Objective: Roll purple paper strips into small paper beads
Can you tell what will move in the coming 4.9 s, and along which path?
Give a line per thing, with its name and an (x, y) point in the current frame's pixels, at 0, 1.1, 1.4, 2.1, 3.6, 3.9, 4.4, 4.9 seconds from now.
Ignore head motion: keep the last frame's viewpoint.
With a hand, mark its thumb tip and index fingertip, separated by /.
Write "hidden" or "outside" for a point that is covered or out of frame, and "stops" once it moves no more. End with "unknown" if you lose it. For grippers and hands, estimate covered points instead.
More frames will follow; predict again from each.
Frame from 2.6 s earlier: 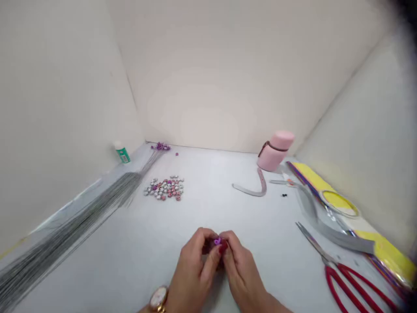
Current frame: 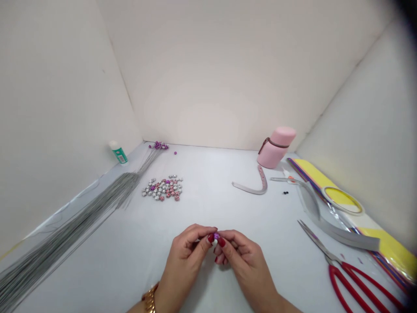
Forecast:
left hand: (213, 237)/(220, 235) (215, 240)/(221, 236) (211, 239)/(221, 236) (212, 242)/(223, 239) (209, 240)/(218, 236) (212, 245)/(221, 239) (210, 244)/(218, 242) (209, 244)/(212, 251)
right hand: (220, 239)/(213, 241) (220, 241)/(211, 236) (220, 243)/(212, 236) (219, 241)/(212, 240) (221, 242)/(213, 235) (222, 241)/(214, 235) (221, 242)/(213, 234) (222, 247)/(211, 241)

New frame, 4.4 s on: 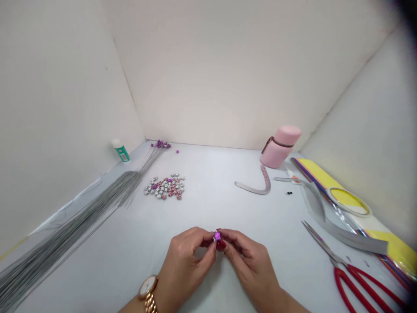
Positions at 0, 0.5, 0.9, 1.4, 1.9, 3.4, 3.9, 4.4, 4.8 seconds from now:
left hand: (214, 244)/(221, 242) (212, 244)/(215, 251) (212, 245)/(216, 251) (212, 240)/(221, 236) (213, 244)/(218, 241) (213, 244)/(219, 245) (215, 240)/(220, 242) (214, 242)/(222, 239) (212, 245)/(216, 252)

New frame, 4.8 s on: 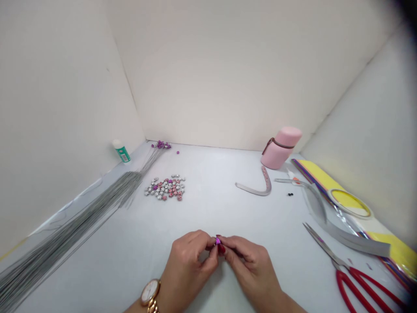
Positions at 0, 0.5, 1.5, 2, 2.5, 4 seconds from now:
left hand: (213, 247)/(217, 254) (215, 239)/(220, 241) (213, 246)/(220, 245) (214, 246)/(216, 253) (216, 242)/(222, 244) (211, 236)/(219, 229)
right hand: (225, 248)/(214, 243) (226, 244)/(215, 233) (224, 246)/(216, 239) (225, 248)/(213, 241) (220, 239)/(214, 236) (221, 240)/(219, 232)

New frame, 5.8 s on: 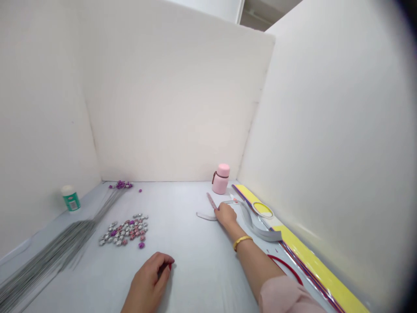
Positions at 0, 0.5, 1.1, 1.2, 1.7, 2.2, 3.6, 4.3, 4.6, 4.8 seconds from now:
bunch of pink and purple paper strips: (218, 215) (175, 276) (171, 283) (173, 285) (174, 285) (177, 279) hidden (221, 222) stops
purple paper strip: hidden hidden hidden hidden hidden (173, 279) (152, 257) (173, 253) (171, 253) (171, 255)
left hand: (169, 264)/(175, 267) (169, 255)/(176, 250) (166, 258)/(172, 262) (166, 259)/(170, 265) (166, 261)/(168, 267) (166, 259)/(166, 267) (153, 245)/(159, 250) (167, 262)/(171, 256) (161, 262)/(167, 262) (165, 264)/(172, 263)
right hand: (213, 207)/(214, 205) (169, 255)/(171, 264) (166, 266)/(172, 272) (166, 266)/(171, 271) (168, 265)/(167, 269) (170, 261)/(171, 263) unknown

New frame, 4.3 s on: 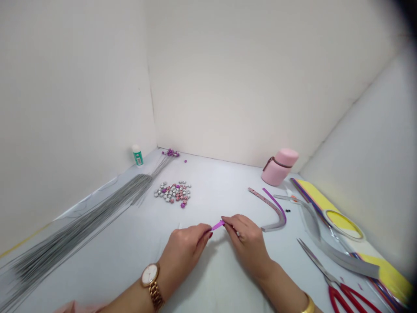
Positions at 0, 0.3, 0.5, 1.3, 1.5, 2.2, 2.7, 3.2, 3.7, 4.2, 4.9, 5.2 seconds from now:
purple paper strip: (215, 228) (213, 228) (213, 230) (216, 238) (216, 239) (206, 235) (208, 237) (207, 233) (214, 238) (228, 237) (223, 229) (222, 229)
left hand: (209, 234)/(213, 230) (202, 231)/(208, 233) (207, 235)/(213, 236) (215, 240)/(220, 245) (216, 237)/(216, 249) (203, 217)/(204, 232) (202, 217)/(201, 231) (205, 224)/(205, 237) (212, 235)/(212, 250) (215, 247)/(217, 263) (215, 248)/(219, 262) (215, 245)/(221, 252)
right hand: (229, 223)/(220, 221) (226, 223)/(221, 224) (219, 227)/(216, 230) (217, 231)/(217, 229) (217, 234)/(215, 233) (212, 238)/(207, 236) (214, 234)/(216, 248) (207, 242)/(212, 258) (211, 232)/(211, 233) (245, 210)/(243, 213) (222, 221)/(222, 233) (221, 221)/(221, 233)

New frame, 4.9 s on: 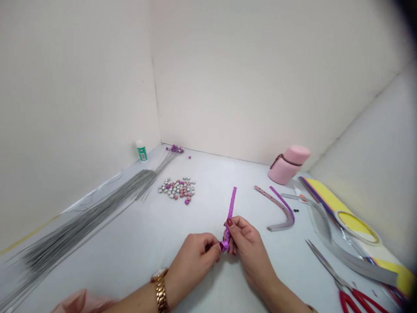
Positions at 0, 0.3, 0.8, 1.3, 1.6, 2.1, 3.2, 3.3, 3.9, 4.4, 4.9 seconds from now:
purple paper strip: (228, 228) (227, 228) (225, 230) (230, 222) (226, 220) (227, 222) (229, 219) (230, 220) (221, 223) stops
left hand: (219, 246)/(224, 261) (220, 243)/(226, 251) (222, 238)/(228, 258) (219, 242)/(223, 254) (219, 240)/(225, 246) (221, 242)/(225, 251) (227, 240)/(225, 247) (228, 240)/(226, 249) (224, 240)/(228, 241) (218, 237)/(224, 250) (221, 243)/(227, 232)
right hand: (228, 220)/(228, 232) (226, 219)/(226, 231) (223, 223)/(224, 242) (225, 222)/(224, 236) (223, 223)/(226, 241) (223, 228)/(230, 245) (224, 228)/(228, 244) (225, 229)/(229, 245) (224, 224)/(226, 241) stops

